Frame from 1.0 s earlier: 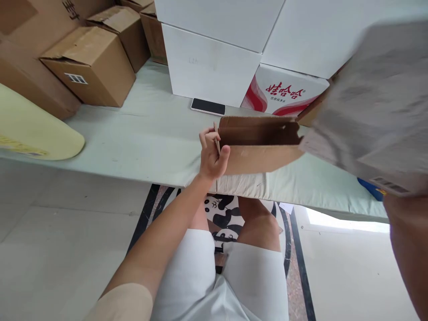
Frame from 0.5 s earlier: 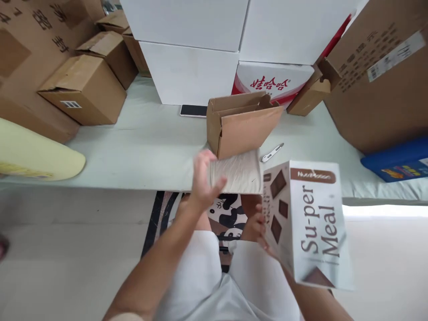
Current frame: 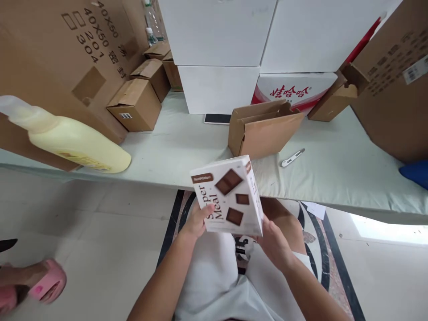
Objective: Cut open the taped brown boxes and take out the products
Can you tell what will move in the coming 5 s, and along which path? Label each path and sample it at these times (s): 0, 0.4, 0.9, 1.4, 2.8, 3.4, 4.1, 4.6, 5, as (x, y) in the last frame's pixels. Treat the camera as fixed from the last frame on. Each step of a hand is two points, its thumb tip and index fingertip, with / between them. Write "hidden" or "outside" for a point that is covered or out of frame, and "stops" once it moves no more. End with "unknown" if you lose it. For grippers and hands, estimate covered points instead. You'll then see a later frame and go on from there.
brown cardboard box with notched flap: (264, 130) (264, 130) (264, 130) (264, 130) (264, 130) (288, 114) (344, 101) (300, 112) (300, 112)
white Super Meal chocolate box: (226, 196) (197, 174) (209, 64) (372, 135) (325, 98) (325, 98) (325, 98) hidden hidden
left hand: (213, 204)/(219, 194) (198, 192)/(197, 171) (190, 58)/(203, 77) (215, 166)/(216, 159) (217, 169)/(217, 162) stops
right hand: (264, 220)/(246, 201) (225, 191)/(229, 168) (230, 59)/(232, 72) (392, 148)/(384, 142) (314, 112)/(315, 111) (313, 125)/(311, 127) (385, 110)/(358, 120) unknown

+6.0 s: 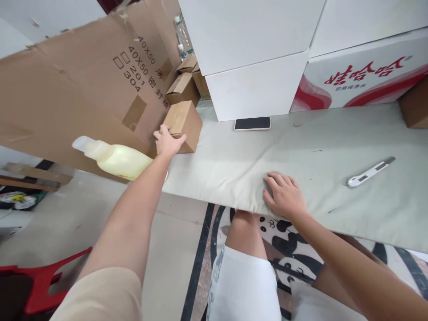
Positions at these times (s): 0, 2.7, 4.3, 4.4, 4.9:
taped brown cardboard box: (183, 127) hidden (333, 190) (331, 191) (311, 194)
white utility knife: (370, 172) (373, 218) outside outside outside
right hand: (267, 188)/(264, 180) (309, 194)/(314, 205) outside outside (386, 237)/(393, 224)

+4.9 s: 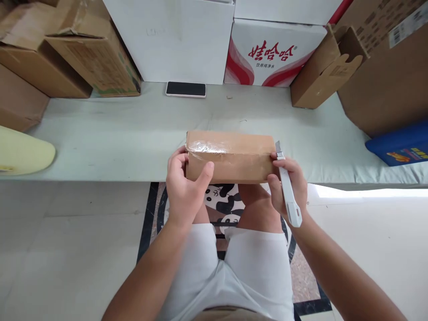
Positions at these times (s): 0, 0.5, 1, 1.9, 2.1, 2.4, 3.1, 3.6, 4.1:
taped brown cardboard box: (231, 158) (235, 161) (235, 161) (242, 150) (242, 154) (238, 165) (241, 151) (247, 140) (260, 117)
white utility knife: (288, 187) (327, 162) (332, 141) (287, 144) (285, 137) stops
yellow snack box: hidden hidden hidden hidden (240, 146) (240, 146) (240, 146) (240, 135) (397, 117)
left hand: (212, 163)/(198, 158) (213, 168)/(201, 161) (213, 166)/(202, 162) (215, 147)/(203, 147) (217, 161)/(202, 157) (210, 188)/(212, 174) (221, 174)/(199, 146) (227, 157)/(209, 128) (245, 129)/(224, 95)
right hand: (268, 175)/(271, 165) (322, 148)/(292, 155) (287, 140)/(281, 152) (282, 151)/(279, 142) (284, 147)/(277, 143) (265, 177)/(253, 168) (278, 142)/(265, 146) (260, 141)/(256, 135) (361, 167)/(412, 143)

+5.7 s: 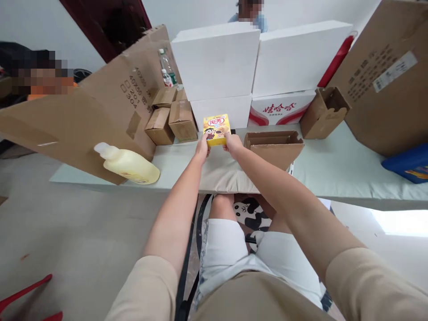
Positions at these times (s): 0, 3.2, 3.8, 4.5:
taped brown cardboard box: (274, 149) (342, 136) (335, 120) (335, 120)
yellow snack box: (217, 129) (308, 115) stops
left hand: (202, 133)/(208, 146) (226, 177)/(226, 171) (227, 178)/(226, 172) (203, 143)/(198, 137)
right hand: (223, 132)/(223, 136) (356, 142)/(353, 140) (307, 147)/(312, 146) (249, 166)/(246, 168)

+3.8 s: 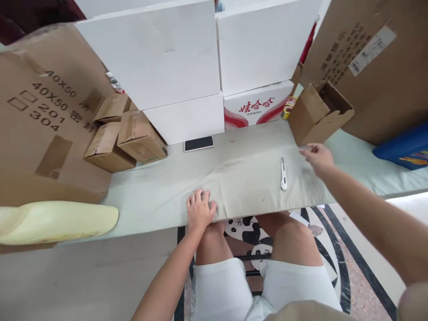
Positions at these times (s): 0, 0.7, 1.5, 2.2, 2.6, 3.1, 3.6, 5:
white utility knife: (283, 174) (283, 174) (283, 174) (294, 172) (306, 183) (243, 196) (223, 197) (284, 162)
taped brown box with green print: (141, 136) (141, 136) (149, 163) (224, 178) (219, 180) (230, 181) (227, 182) (234, 180)
left hand: (211, 201)/(210, 192) (172, 163)/(164, 156) (156, 175)/(132, 169) (215, 213)/(204, 186) (220, 208)/(194, 189) (213, 205)/(201, 181) (210, 203)/(201, 191) (211, 203)/(200, 189)
right hand: (299, 148)/(304, 147) (236, 181)/(233, 183) (236, 180)/(232, 180) (291, 185)/(289, 183) (308, 188)/(307, 181) (251, 193)/(247, 195) (220, 192)/(220, 195) (281, 153)/(282, 163)

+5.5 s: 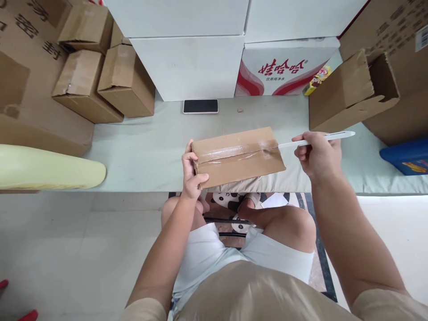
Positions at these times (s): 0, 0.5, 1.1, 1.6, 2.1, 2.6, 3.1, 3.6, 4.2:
white utility knife: (316, 140) (320, 142) (313, 170) (313, 170) (313, 170) (313, 170) (313, 170) (313, 170) hidden
taped brown box with green print: (238, 157) (238, 157) (238, 157) (246, 171) (244, 173) (243, 168) (240, 164) (239, 161) (236, 166)
left hand: (206, 175)/(197, 161) (207, 175)/(197, 161) (204, 167)/(193, 153) (215, 190)/(209, 184) (216, 197)/(216, 193) (194, 192)/(215, 187) (227, 175)/(221, 173) (195, 167)/(189, 160) (185, 154)/(169, 164)
right hand: (299, 134)/(306, 144) (307, 134)/(311, 142) (288, 169)/(283, 158) (306, 180)/(279, 179) (276, 196)/(258, 179) (240, 185)/(223, 154) (239, 182)/(224, 159) (211, 174)/(201, 171) (227, 171)/(227, 169)

